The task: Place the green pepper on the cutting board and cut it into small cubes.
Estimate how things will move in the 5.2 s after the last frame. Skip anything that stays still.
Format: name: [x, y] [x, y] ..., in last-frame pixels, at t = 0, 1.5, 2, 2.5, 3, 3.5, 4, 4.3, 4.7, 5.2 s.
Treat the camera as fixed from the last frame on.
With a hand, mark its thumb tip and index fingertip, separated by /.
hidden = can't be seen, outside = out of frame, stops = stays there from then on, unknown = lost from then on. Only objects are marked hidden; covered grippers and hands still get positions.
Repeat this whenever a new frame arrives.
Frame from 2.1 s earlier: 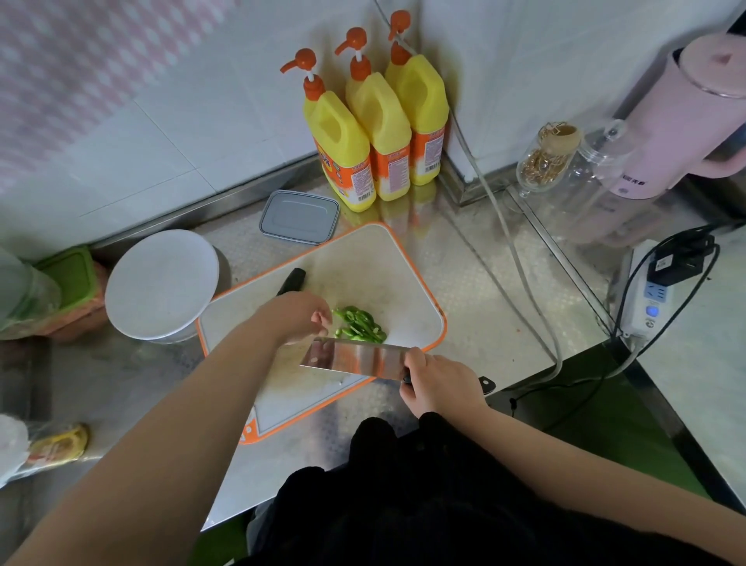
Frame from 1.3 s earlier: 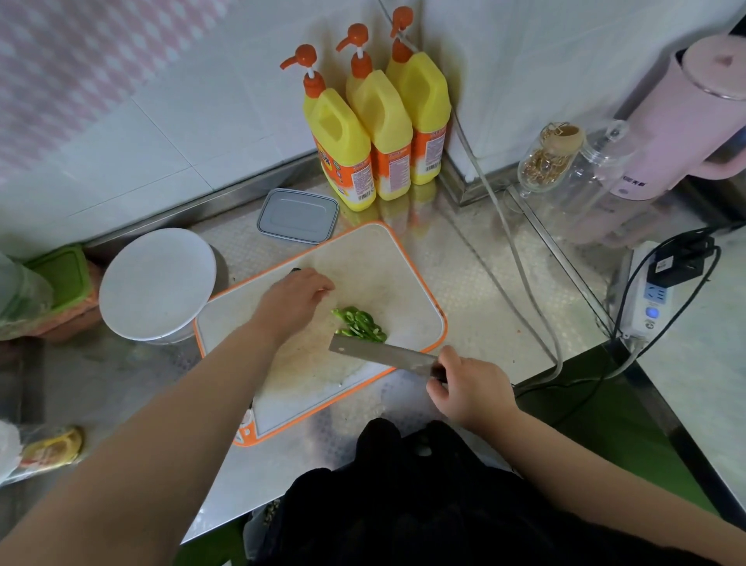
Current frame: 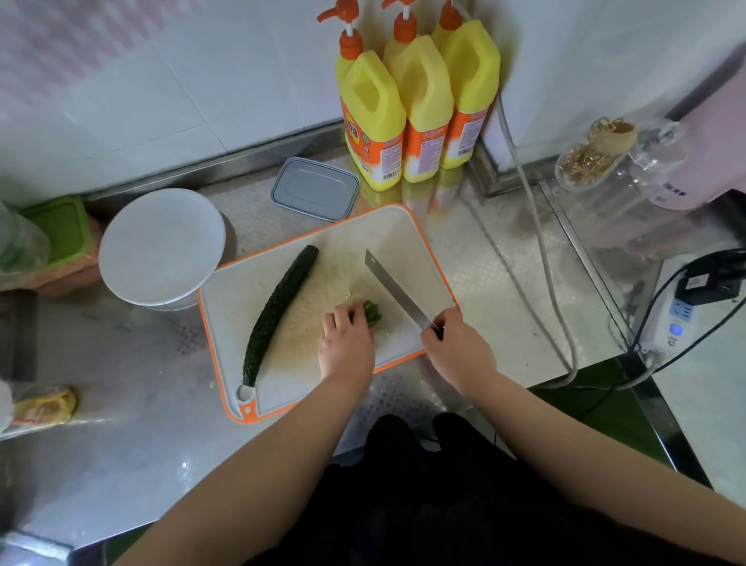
steel cleaver with black handle: [406, 301] [383, 296] [378, 315] [372, 312] [376, 306] [366, 315] [375, 304] [363, 316] [360, 320] [364, 309]
left hand: [366, 328]/[355, 297] [354, 324]/[349, 313] [363, 330]/[358, 328] [363, 331]/[359, 328] [362, 332]/[355, 327] [358, 335]/[354, 333] [358, 332]/[356, 333] [357, 335]/[355, 331] [357, 339]/[356, 335] [354, 333]/[351, 330]
right hand: [431, 329]/[437, 331] [412, 316]/[416, 323] [406, 329]/[418, 338] [401, 327]/[411, 337] [402, 322]/[420, 338] [397, 328]/[408, 333] [399, 322]/[417, 339] [392, 330]/[408, 344] [391, 333]/[403, 340] [392, 327]/[409, 339]

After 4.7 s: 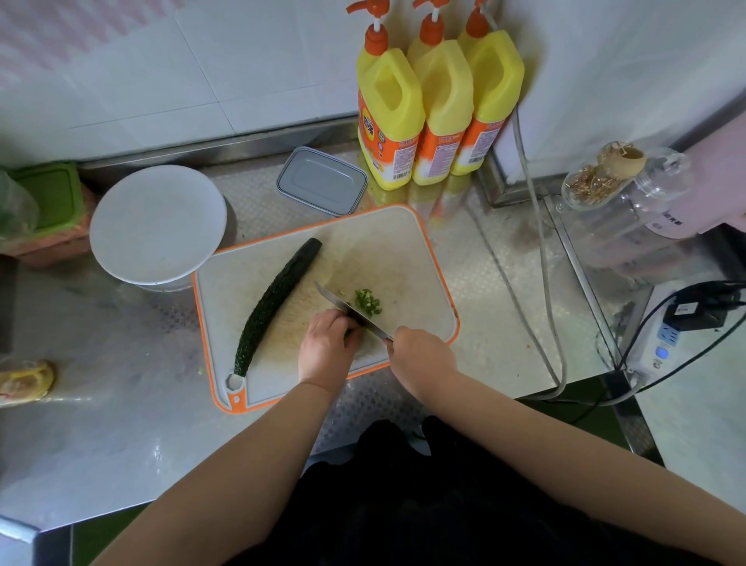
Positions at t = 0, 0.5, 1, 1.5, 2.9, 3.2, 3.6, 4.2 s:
steel cleaver with black handle: [359, 319] [365, 307] [353, 322] [367, 309] [349, 319] [346, 327] [342, 323] [354, 314]
left hand: [354, 337]/[353, 333] [352, 331]/[348, 328] [351, 338]/[350, 333] [350, 336]/[351, 335] [345, 338]/[341, 338] [346, 342]/[345, 340] [351, 337]/[349, 338] [341, 345]/[337, 347]
right hand: [389, 334]/[400, 341] [391, 328]/[407, 341] [384, 339]/[394, 341] [387, 331]/[402, 352] [379, 339]/[391, 351] [385, 350]/[385, 350] [377, 345]/[379, 350] [378, 336]/[392, 350]

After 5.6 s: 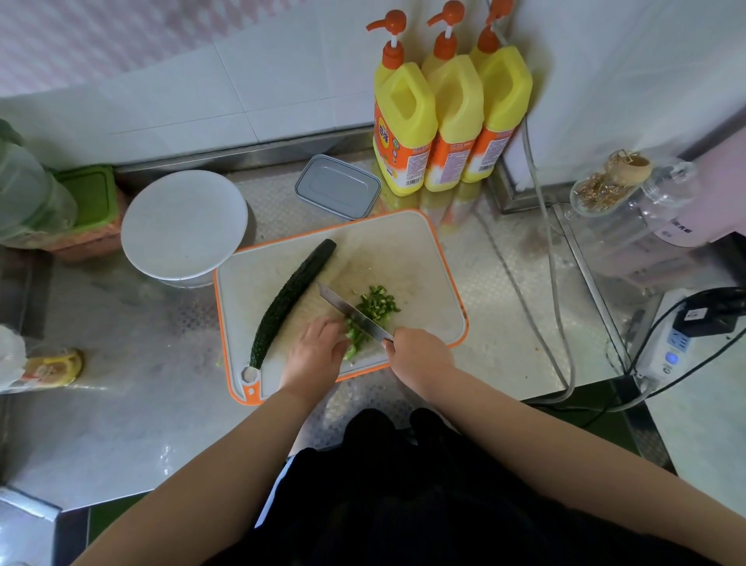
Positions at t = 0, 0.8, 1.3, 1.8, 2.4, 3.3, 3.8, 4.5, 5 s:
left hand: [343, 342]/[341, 333] [351, 338]/[354, 332] [352, 333]/[355, 336] [352, 343]/[348, 347] [353, 342]/[355, 342] [355, 359]/[353, 348] [358, 342]/[356, 343] [351, 356]/[344, 344] [349, 352]/[349, 346]
right hand: [386, 334]/[400, 343] [391, 348]/[392, 350] [387, 338]/[400, 350] [384, 343]/[396, 352] [380, 348]/[388, 353] [390, 343]/[403, 356] [388, 347]/[402, 357] [390, 341]/[404, 356] [387, 347]/[396, 355]

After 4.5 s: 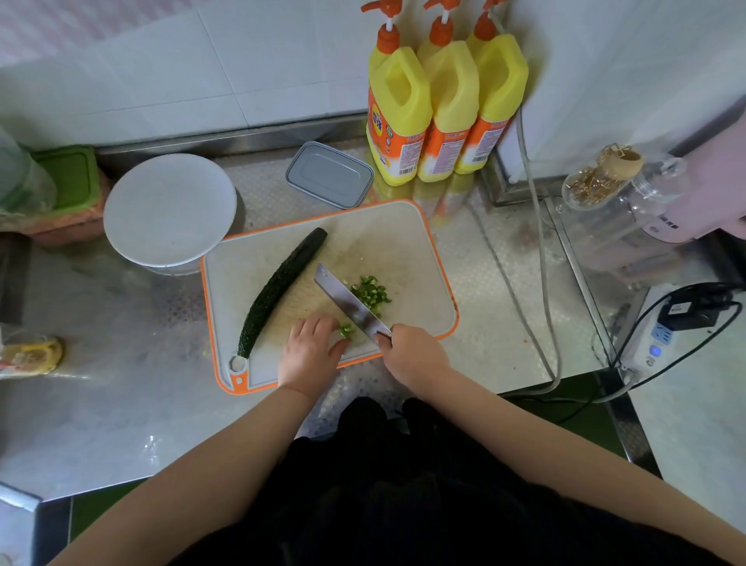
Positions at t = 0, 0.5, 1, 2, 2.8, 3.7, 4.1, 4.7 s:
steel cleaver with black handle: [356, 309] [350, 315] [358, 306] [348, 312] [364, 300] [395, 284] [359, 341] [407, 263]
pile of cut green pepper: [367, 296] [366, 301] [371, 296] [369, 302] [379, 303] [379, 303] [378, 305] [396, 282]
left hand: [341, 346]/[334, 334] [339, 343]/[339, 336] [338, 336]/[341, 334] [335, 324]/[334, 326] [322, 351]/[344, 316] [329, 303]/[329, 297] [252, 316]/[256, 293] [270, 312]/[259, 290]
right hand: [380, 332]/[394, 347] [377, 337]/[386, 345] [378, 330]/[391, 349] [372, 333]/[385, 343] [377, 323]/[390, 345] [412, 308]/[427, 329] [389, 343]/[416, 345] [428, 277]/[442, 290]

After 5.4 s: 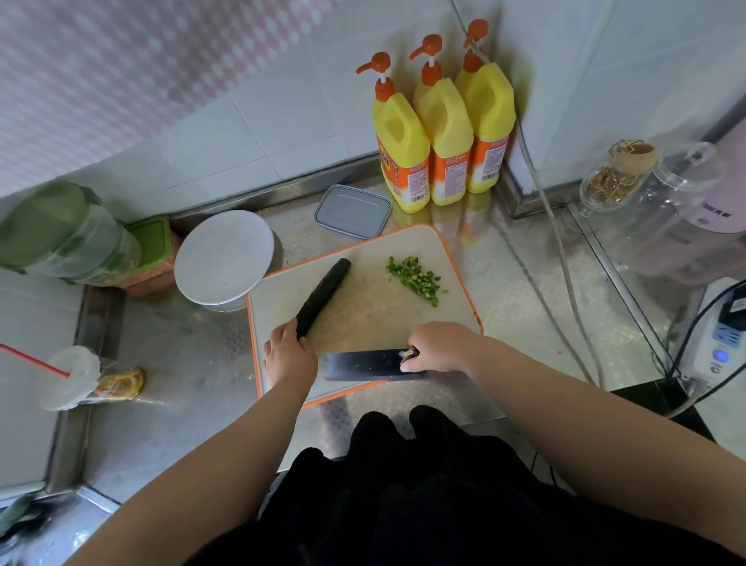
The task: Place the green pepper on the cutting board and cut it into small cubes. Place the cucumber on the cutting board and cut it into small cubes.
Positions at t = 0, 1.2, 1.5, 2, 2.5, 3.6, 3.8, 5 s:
steel cleaver with black handle: [378, 364] [418, 303] [442, 303] [468, 300] [461, 284] [394, 294] [369, 307] [334, 330]
dark green cucumber: [307, 316] [323, 299] [323, 299] [323, 299] [323, 299] [301, 321] [314, 337] [314, 340]
left hand: [298, 337]/[291, 316] [433, 312]/[443, 279] [422, 292]/[426, 266] [397, 256]/[393, 252] [408, 264]/[398, 266] [308, 342]/[297, 325] [324, 360]/[311, 340] [315, 359]/[308, 353]
right hand: [410, 359]/[431, 356] [436, 337]/[455, 321] [450, 343]/[470, 333] [478, 346]/[500, 342] [470, 315]/[484, 313] [416, 325]/[423, 330] [395, 333]/[402, 336] [361, 346]/[373, 354]

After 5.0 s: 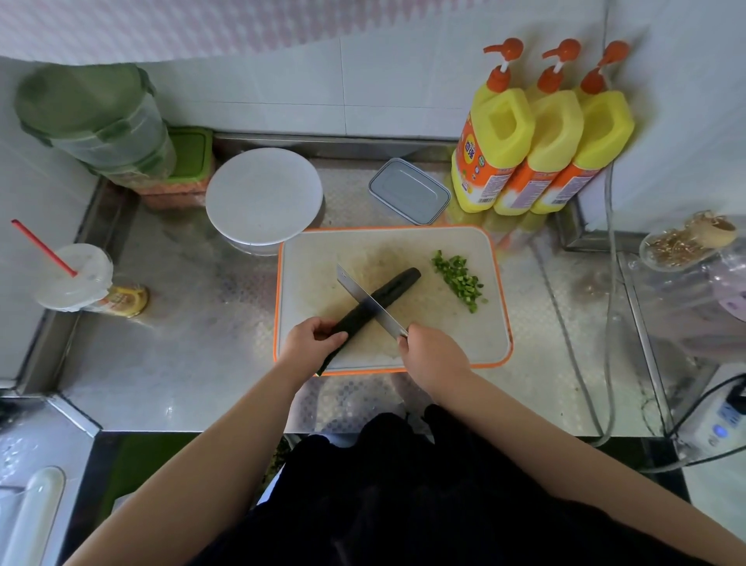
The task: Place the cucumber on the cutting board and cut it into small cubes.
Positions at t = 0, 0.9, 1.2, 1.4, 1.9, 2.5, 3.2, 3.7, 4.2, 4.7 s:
steel cleaver with black handle: [377, 309] [374, 309] [389, 282] [404, 281] [442, 279] [422, 303] [398, 313] [399, 304] stops
dark green cucumber: [359, 315] [360, 311] [393, 289] [393, 289] [393, 289] [377, 317] [381, 317] [381, 307] stops
dark green cucumber half: hidden hidden [305, 273] [304, 239] [307, 252] stops
left hand: [345, 332]/[339, 324] [344, 333]/[338, 322] [311, 278]/[306, 271] [304, 244]/[296, 241] [377, 266]/[371, 252] [385, 316]/[363, 308] [383, 327]/[371, 320] [382, 320]/[366, 300] [384, 320]/[367, 299] [386, 319]/[368, 291]
right hand: [401, 333]/[409, 344] [398, 330]/[405, 345] [408, 311]/[419, 327] [419, 314]/[435, 334] [448, 308]/[458, 330] [433, 329]/[439, 352] [416, 347]/[419, 355] stops

